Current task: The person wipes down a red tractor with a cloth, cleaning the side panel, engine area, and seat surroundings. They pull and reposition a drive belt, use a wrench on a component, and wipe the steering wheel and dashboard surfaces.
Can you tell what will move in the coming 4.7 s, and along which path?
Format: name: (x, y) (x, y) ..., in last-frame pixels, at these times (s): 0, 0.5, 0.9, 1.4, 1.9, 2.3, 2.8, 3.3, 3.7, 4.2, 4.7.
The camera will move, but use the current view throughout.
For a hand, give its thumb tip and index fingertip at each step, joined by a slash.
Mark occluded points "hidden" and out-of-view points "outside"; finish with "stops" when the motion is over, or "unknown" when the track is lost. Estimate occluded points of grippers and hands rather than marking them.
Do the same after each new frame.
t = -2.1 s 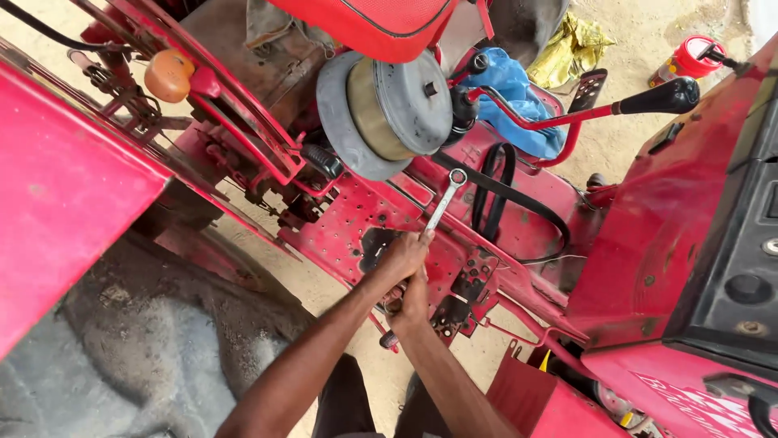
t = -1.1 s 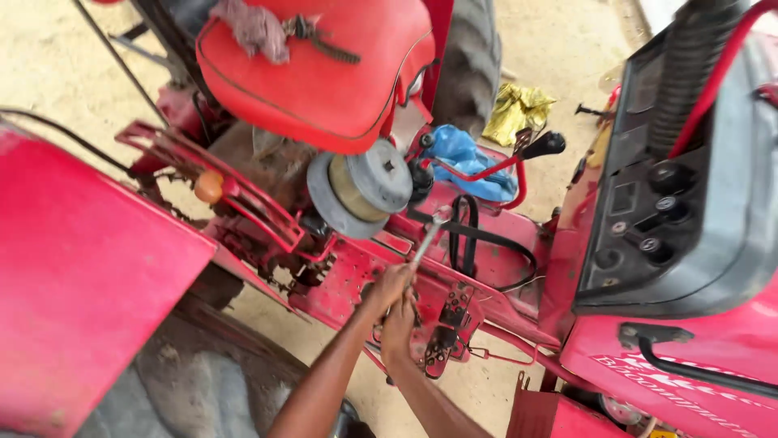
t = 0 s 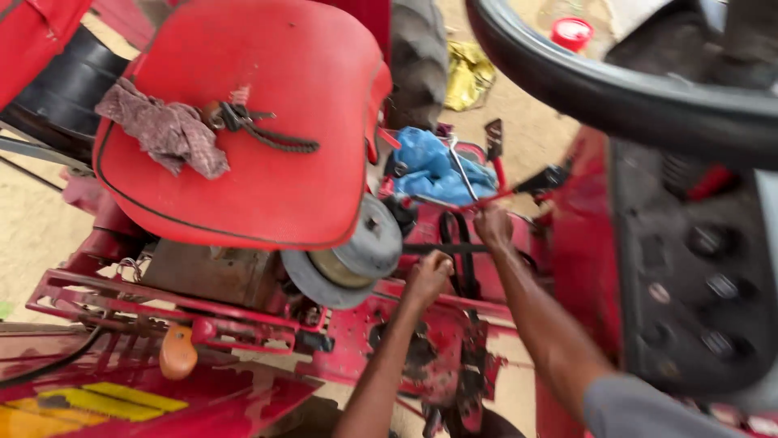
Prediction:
long silver combination wrench: (464, 176) (430, 151) (444, 164) stops
mauve checked rag: (165, 128) (165, 128) (93, 112) (503, 289) (525, 320) (471, 301) (455, 250) (438, 246) (436, 227) stops
red gear lever with black knob: (501, 196) (501, 196) (501, 196) (501, 196) (501, 196) (501, 196) (501, 196) (479, 187) (467, 197) (467, 196) (499, 184)
left hand: (447, 260)/(448, 261) (439, 238)/(439, 236) (204, 127)/(145, 99) (490, 298)/(481, 270) (522, 321)/(523, 309) (459, 280)/(456, 265) (453, 241)/(457, 227) (434, 224)/(437, 226) (426, 204)/(429, 201) (437, 206)/(440, 206) (436, 208)/(438, 211)
right hand: (476, 206)/(479, 204) (471, 167)/(467, 161) (455, 230)/(450, 224) (514, 286)/(487, 271) (545, 300)/(515, 290) (530, 324)/(489, 306) (482, 282)/(457, 267) (537, 171)/(515, 160) (527, 176)/(522, 165) (544, 175)/(531, 162) (540, 171)/(535, 160)

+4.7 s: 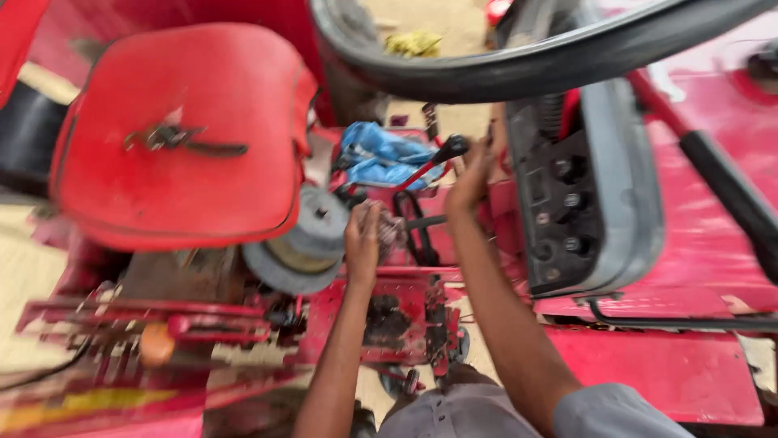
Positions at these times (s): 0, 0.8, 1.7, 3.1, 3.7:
short silver wrench: (670, 85) (670, 85) hidden (449, 180) (406, 173)
mauve checked rag: (383, 229) (555, 237) (582, 213) (455, 323) (471, 295)
left hand: (374, 209)/(380, 211) (573, 192)/(559, 201) (597, 184)/(591, 185) (437, 299)/(438, 293) (457, 274)/(457, 264)
right hand: (464, 144)/(459, 136) (678, 88)/(675, 82) (703, 28)/(718, 28) (459, 188)/(457, 187) (488, 234)/(468, 239)

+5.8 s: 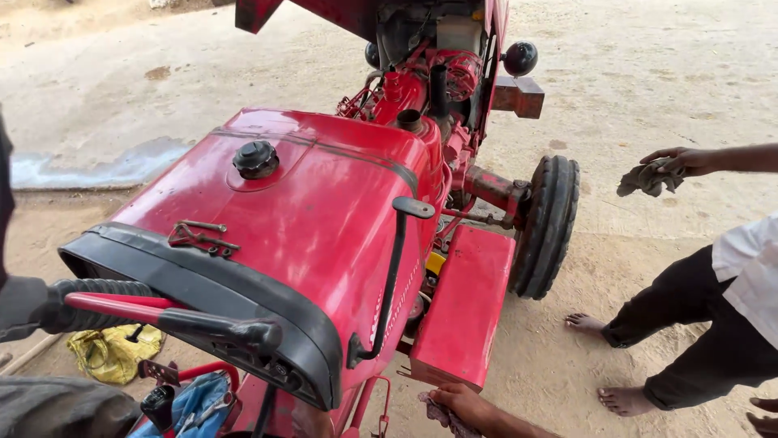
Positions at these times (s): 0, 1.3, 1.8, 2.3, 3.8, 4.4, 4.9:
mauve checked rag: (447, 415) hidden (622, 219) (661, 148) (624, 36) (541, 62) (471, 54)
black rubber drive belt: hidden (565, 173) (601, 114) (632, 53) (574, 23) (535, 56) (471, 43)
right hand: (430, 393)/(429, 407) (543, 306)/(531, 300) (617, 209)/(612, 211) (662, 138)/(661, 133) (621, 21)/(611, 27) (534, 59)/(529, 62) (464, 48)/(460, 52)

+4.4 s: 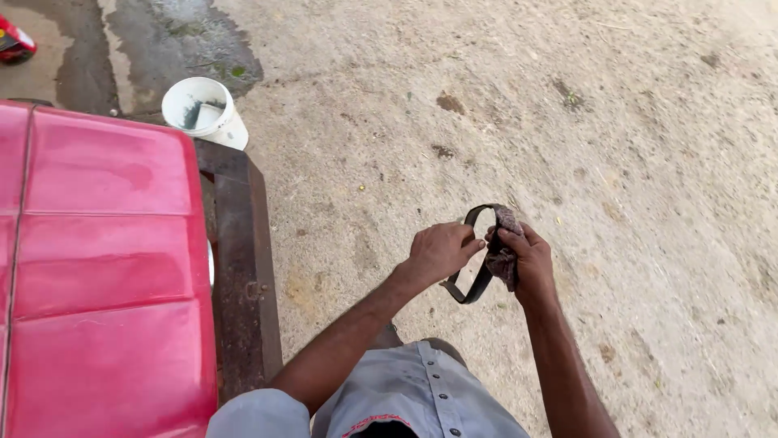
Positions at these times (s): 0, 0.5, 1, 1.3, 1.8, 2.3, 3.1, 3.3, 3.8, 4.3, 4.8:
mauve checked rag: (506, 247) (463, 133) (422, 39) (375, 1) outside outside outside outside outside outside outside
black rubber drive belt: (474, 252) (447, 109) outside outside outside outside outside outside hidden hidden outside
left hand: (483, 247)/(468, 247) (455, 132)/(445, 127) (374, 49)/(371, 51) outside/(342, 0) outside (180, 73)/(179, 81) outside outside outside outside outside
right hand: (502, 235)/(496, 229) (462, 117)/(454, 115) (412, 8)/(410, 21) outside outside outside outside outside outside outside outside

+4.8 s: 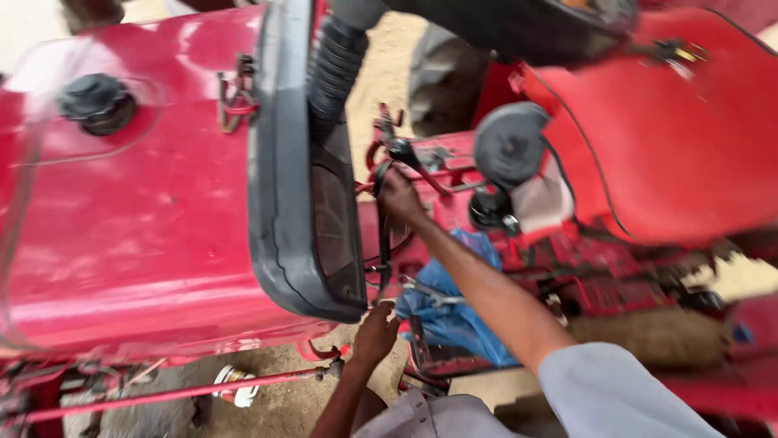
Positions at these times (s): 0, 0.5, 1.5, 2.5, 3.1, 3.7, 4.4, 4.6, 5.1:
mauve checked rag: (395, 219) (408, 216) (436, 209) (426, 184) (399, 199) (220, 81) (277, 238) (279, 201) (328, 171)
black rubber drive belt: (384, 219) (330, 184) stops
red gear lever with black knob: (429, 179) (429, 179) (377, 133) (375, 126) hidden hidden (372, 86) stops
left hand: (398, 319)/(391, 305) (358, 225)/(380, 223) (318, 122)/(340, 100) (371, 101)/(377, 109) (390, 228)/(383, 200) (227, 104)/(219, 83) (262, 230)/(278, 224) (283, 233)/(314, 214) (346, 230)/(357, 196)
right hand: (382, 193)/(377, 183) (369, 227)/(366, 215) (448, 201)/(443, 198) (438, 176)/(435, 172) (412, 163)/(388, 125) (329, 171)/(313, 176) (297, 212)/(286, 205) (287, 207)/(278, 196) (336, 187)/(316, 157)

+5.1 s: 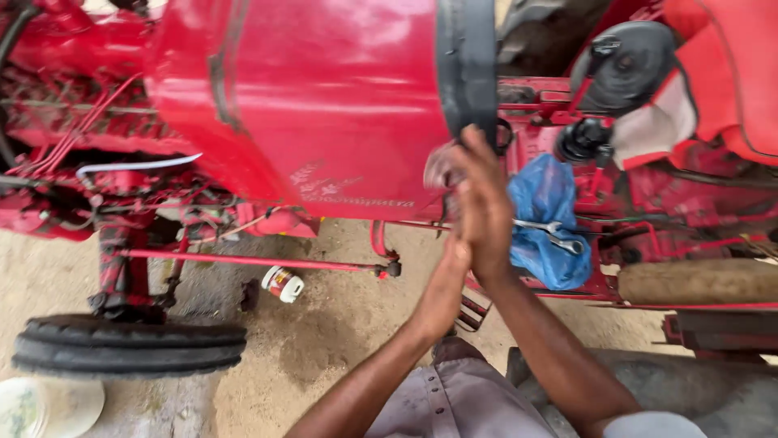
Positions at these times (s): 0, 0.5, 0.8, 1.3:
mauve checked rag: (445, 174) (485, 173) (490, 96) (476, 80)
left hand: (441, 241)/(452, 206) (485, 248)/(477, 209) (457, 204)/(455, 183) (443, 149)/(437, 103)
right hand: (455, 195)/(445, 158) (514, 172)/(500, 149) (515, 94)/(513, 65) (494, 144)/(453, 87)

